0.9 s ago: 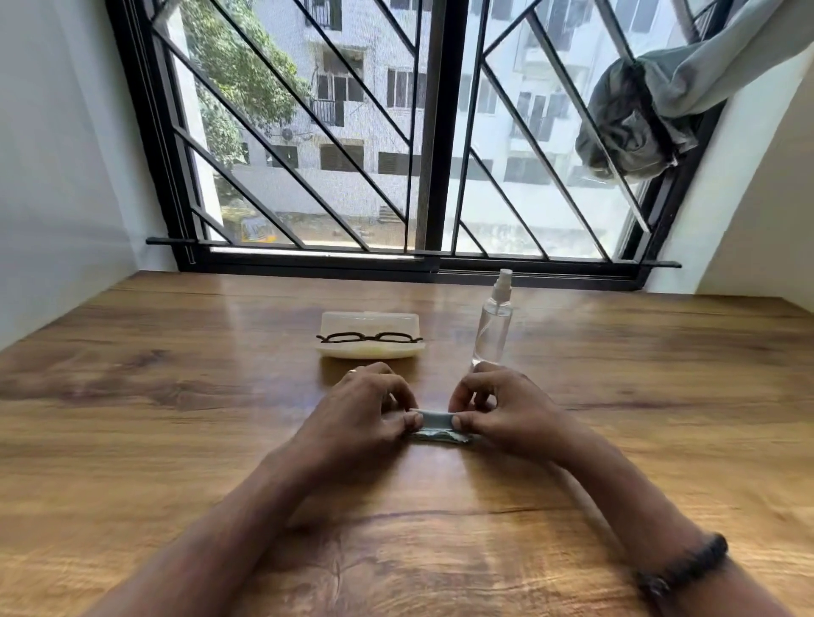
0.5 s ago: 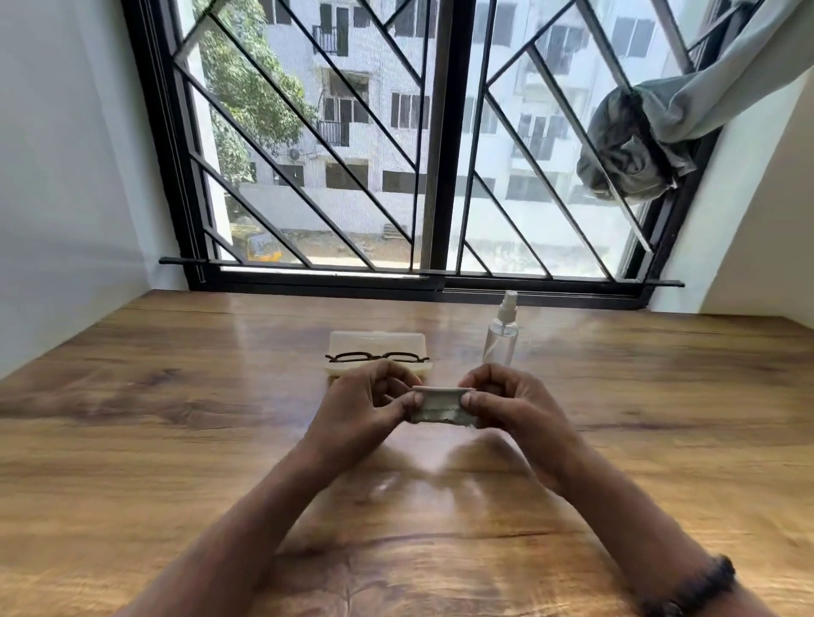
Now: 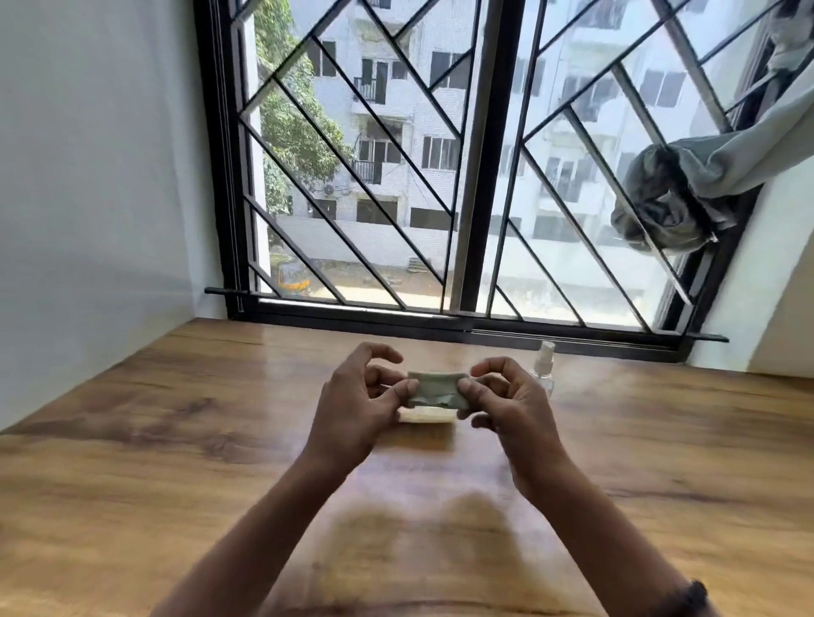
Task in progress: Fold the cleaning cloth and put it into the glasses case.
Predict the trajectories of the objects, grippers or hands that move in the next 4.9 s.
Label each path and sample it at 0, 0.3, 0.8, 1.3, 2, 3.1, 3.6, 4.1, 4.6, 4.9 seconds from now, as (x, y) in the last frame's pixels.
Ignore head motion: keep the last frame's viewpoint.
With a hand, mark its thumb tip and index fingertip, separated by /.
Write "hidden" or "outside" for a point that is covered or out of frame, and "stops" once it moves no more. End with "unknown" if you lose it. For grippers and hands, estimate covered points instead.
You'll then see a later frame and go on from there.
grey-green cleaning cloth: (438, 391) (416, 352) (411, 379) (409, 404) (407, 407) (410, 407) (410, 407) (410, 407) hidden hidden
translucent cream glasses case: (426, 415) (426, 415) (426, 415) (426, 415) (426, 415) (408, 407) stops
left hand: (414, 386)/(401, 367) (395, 342)/(382, 328) (398, 370)/(389, 347) (394, 393)/(393, 366) (387, 384)/(383, 378) (374, 441)/(373, 362) (372, 442)/(373, 362) (373, 432)/(379, 381) (375, 427)/(383, 393) (370, 422)/(379, 394)
right hand: (461, 385)/(473, 379) (435, 347)/(445, 347) (423, 373)/(429, 376) (418, 396)/(425, 399) (423, 398)/(430, 400) (441, 375)/(446, 354) (446, 448)/(455, 349) (449, 433)/(447, 380) (447, 423)/(443, 396) (457, 411)/(446, 389)

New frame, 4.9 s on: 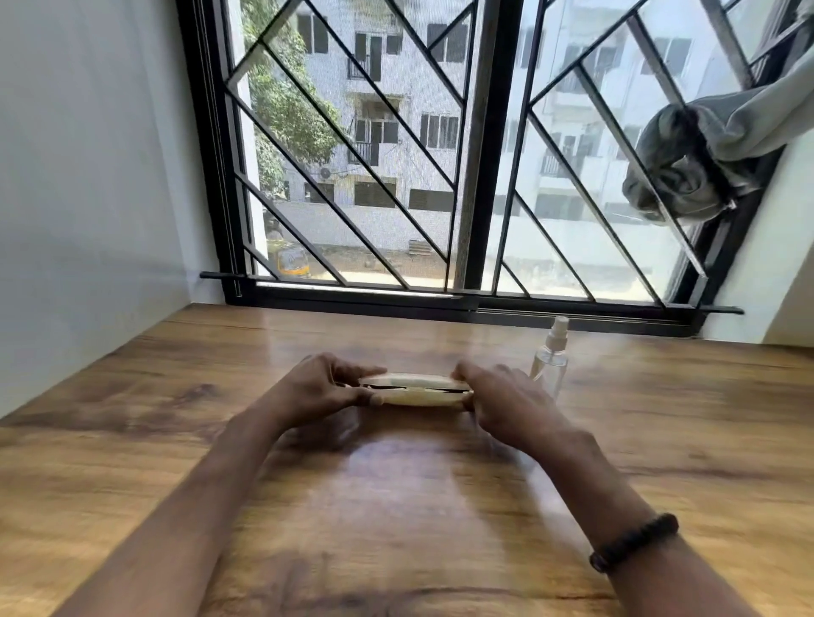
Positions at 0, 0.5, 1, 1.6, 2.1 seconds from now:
clear spray bottle: (549, 364) (549, 364) (549, 364) (546, 375) (500, 367)
right hand: (467, 392)/(454, 369) (474, 395)/(455, 374) (557, 285)/(602, 240) (535, 397)/(539, 387) (482, 380)/(489, 374)

